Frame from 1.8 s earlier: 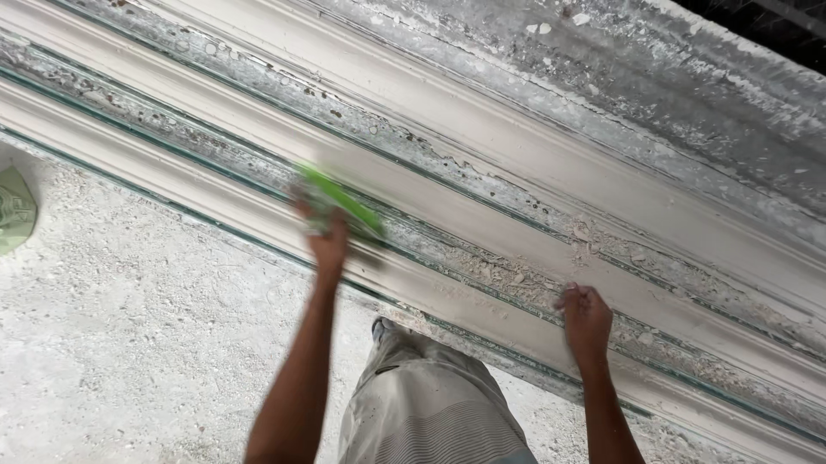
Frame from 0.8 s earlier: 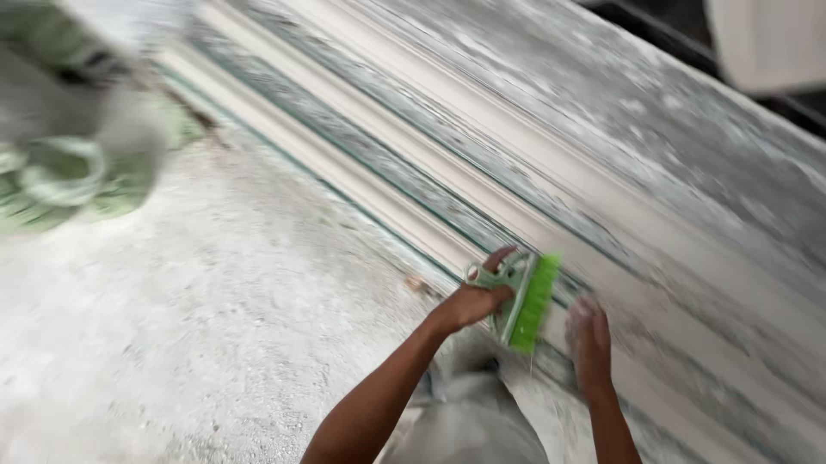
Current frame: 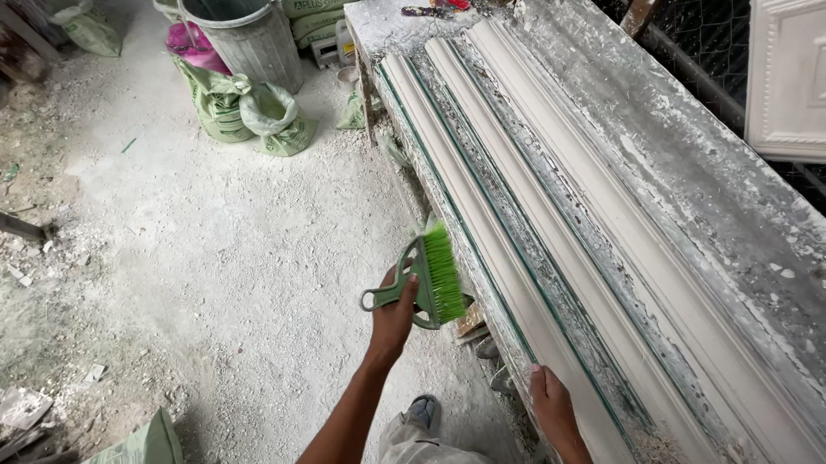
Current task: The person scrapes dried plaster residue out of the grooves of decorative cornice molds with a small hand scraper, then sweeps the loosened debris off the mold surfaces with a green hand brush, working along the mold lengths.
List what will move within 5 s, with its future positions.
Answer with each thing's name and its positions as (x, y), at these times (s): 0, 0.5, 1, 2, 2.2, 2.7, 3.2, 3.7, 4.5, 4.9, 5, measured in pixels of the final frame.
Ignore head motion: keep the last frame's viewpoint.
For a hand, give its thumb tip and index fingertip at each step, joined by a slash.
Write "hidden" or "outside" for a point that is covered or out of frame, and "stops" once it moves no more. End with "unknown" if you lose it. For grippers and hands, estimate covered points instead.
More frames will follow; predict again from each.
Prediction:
green hand brush: (427, 281) (442, 375) (472, 288) outside outside outside (590, 444) (583, 356) (641, 460) outside (604, 376)
left hand: (413, 279)/(413, 265) (437, 360)/(434, 347) (466, 291)/(453, 265) outside/(556, 457) outside outside (601, 448)/(586, 399) (582, 365)/(573, 329) (644, 461)/(642, 413) outside/(664, 425) (618, 390)/(598, 341)
right hand: (535, 366)/(534, 388) (526, 379)/(525, 371) outside outside outside outside outside outside outside outside outside

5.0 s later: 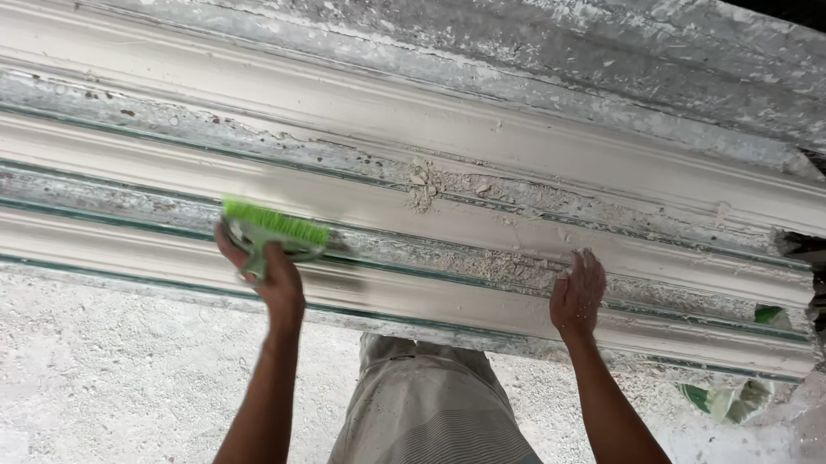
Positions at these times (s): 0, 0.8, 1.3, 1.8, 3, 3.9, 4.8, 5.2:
green hand brush: (271, 232) (433, 229) (247, 151) (421, 188) (609, 268) outside (406, 346) (369, 209)
left hand: (285, 233)/(240, 208) (432, 221)/(411, 181) (244, 139)/(217, 109) (397, 201)/(387, 147) (607, 262)/(604, 224) outside (393, 354)/(378, 332) (376, 205)/(328, 183)
right hand: (564, 275)/(574, 254) (563, 275)/(576, 256) (559, 276)/(575, 257) (563, 275)/(577, 255) (634, 214)/(634, 195) (432, 305)/(438, 304) (522, 262)/(494, 259) (640, 276)/(638, 258)

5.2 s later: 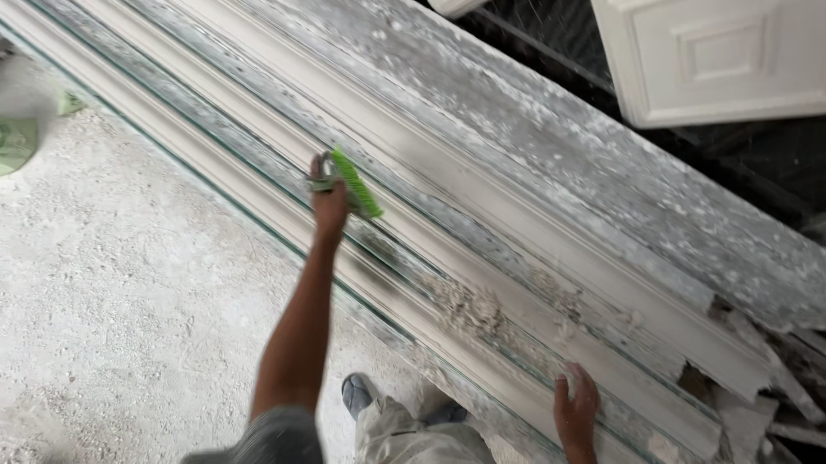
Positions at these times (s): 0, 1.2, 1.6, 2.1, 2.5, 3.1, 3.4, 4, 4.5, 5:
green hand brush: (348, 186) (500, 263) (523, 345) (421, 296) (446, 307) (479, 392) (290, 273) (342, 314) outside outside
left hand: (353, 182)/(330, 155) (495, 264)/(493, 233) (533, 338)/(524, 305) (423, 281)/(414, 259) (433, 312)/(434, 269) (460, 403)/(473, 364) (290, 276)/(266, 248) (346, 328)/(328, 297) outside outside
right hand: (561, 372)/(568, 361) (654, 410)/(667, 406) (588, 382)/(597, 374) (600, 447)/(619, 434) (587, 457)/(606, 449) (527, 460)/(515, 459) outside outside outside outside

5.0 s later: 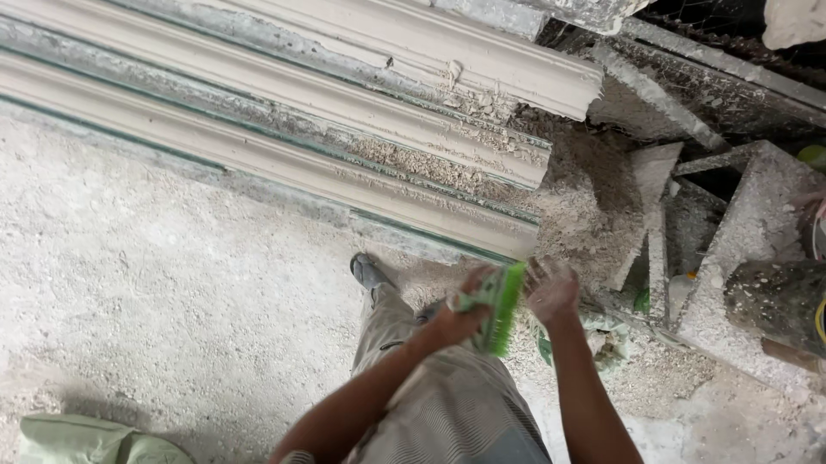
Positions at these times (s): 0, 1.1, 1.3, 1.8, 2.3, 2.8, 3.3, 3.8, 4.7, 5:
green hand brush: (494, 308) (418, 184) (410, 172) (467, 213) (333, 140) (340, 119) (509, 188) (494, 155) (366, 69) (543, 144)
left hand: (486, 304)/(487, 262) (427, 176)/(396, 137) (401, 165)/(399, 129) (469, 200)/(441, 160) (334, 139)/(307, 108) (315, 122)/(299, 91) (507, 179)/(505, 137) (501, 131)/(488, 94) (376, 65)/(349, 42) (562, 140)/(538, 101)
right hand: (568, 263)/(542, 256) (554, 214)/(547, 216) (548, 202)/(547, 204) (560, 211)/(546, 209) (564, 214)/(552, 214) (566, 220)/(554, 215) (560, 220)/(553, 223) (555, 223)/(546, 228) (552, 239)/(543, 244) (552, 232)/(542, 239)

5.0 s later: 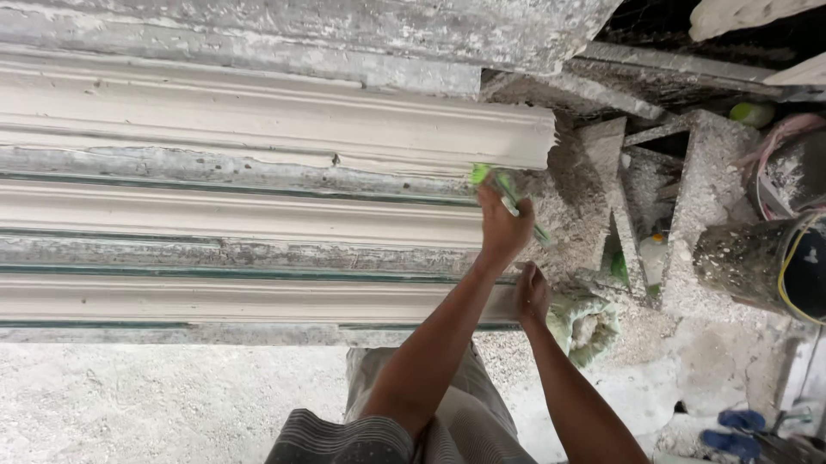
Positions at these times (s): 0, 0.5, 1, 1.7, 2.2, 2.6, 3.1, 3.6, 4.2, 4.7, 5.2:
green hand brush: (507, 200) (579, 253) (460, 253) (555, 309) (514, 332) (460, 366) (292, 376) (67, 435) outside outside outside
left hand: (525, 191)/(492, 159) (561, 227)/(534, 182) (470, 260)/(432, 248) (555, 287)/(540, 260) (515, 348)/(499, 327) (450, 376)/(446, 352) (261, 392)/(272, 383) outside/(52, 458) outside outside outside
right hand: (530, 262)/(521, 264) (514, 255)/(503, 245) (549, 258)/(532, 271) (552, 245)/(535, 244) (526, 292)/(496, 295) (486, 312)/(481, 315) (296, 328)/(272, 347) (88, 367)/(82, 388) outside outside outside

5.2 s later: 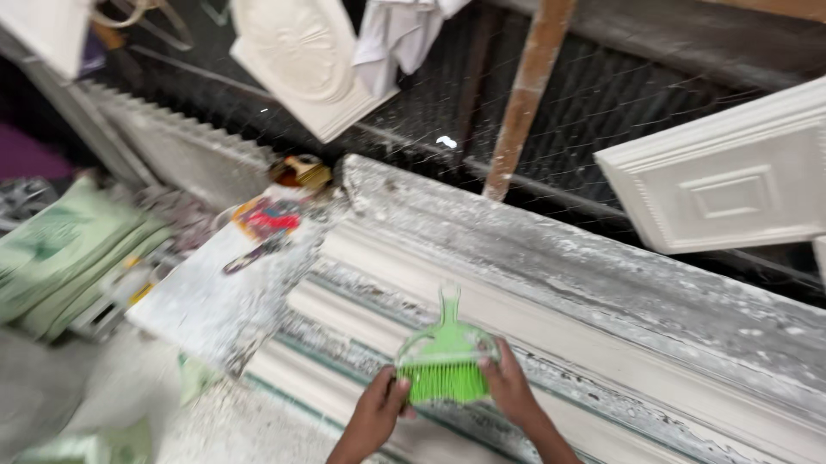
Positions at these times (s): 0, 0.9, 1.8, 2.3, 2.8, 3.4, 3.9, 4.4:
green hand brush: (447, 361) (544, 110) hidden hidden hidden hidden hidden hidden
long narrow cornice mold with green edges: (555, 410) (555, 410) (528, 433) (547, 446) (585, 458) (608, 444) (585, 456) outside
left hand: (406, 380)/(406, 382) (435, 208)/(431, 190) (315, 313)/(297, 313) (310, 316)/(282, 305) (380, 331)/(380, 297) (453, 385)/(484, 379) (438, 389)/(473, 383) (388, 396)/(424, 391)
right hand: (482, 359)/(482, 339) (554, 244)/(566, 239) (513, 440)/(535, 451) (539, 440)/(516, 450) (544, 417)/(528, 438) outside outside outside

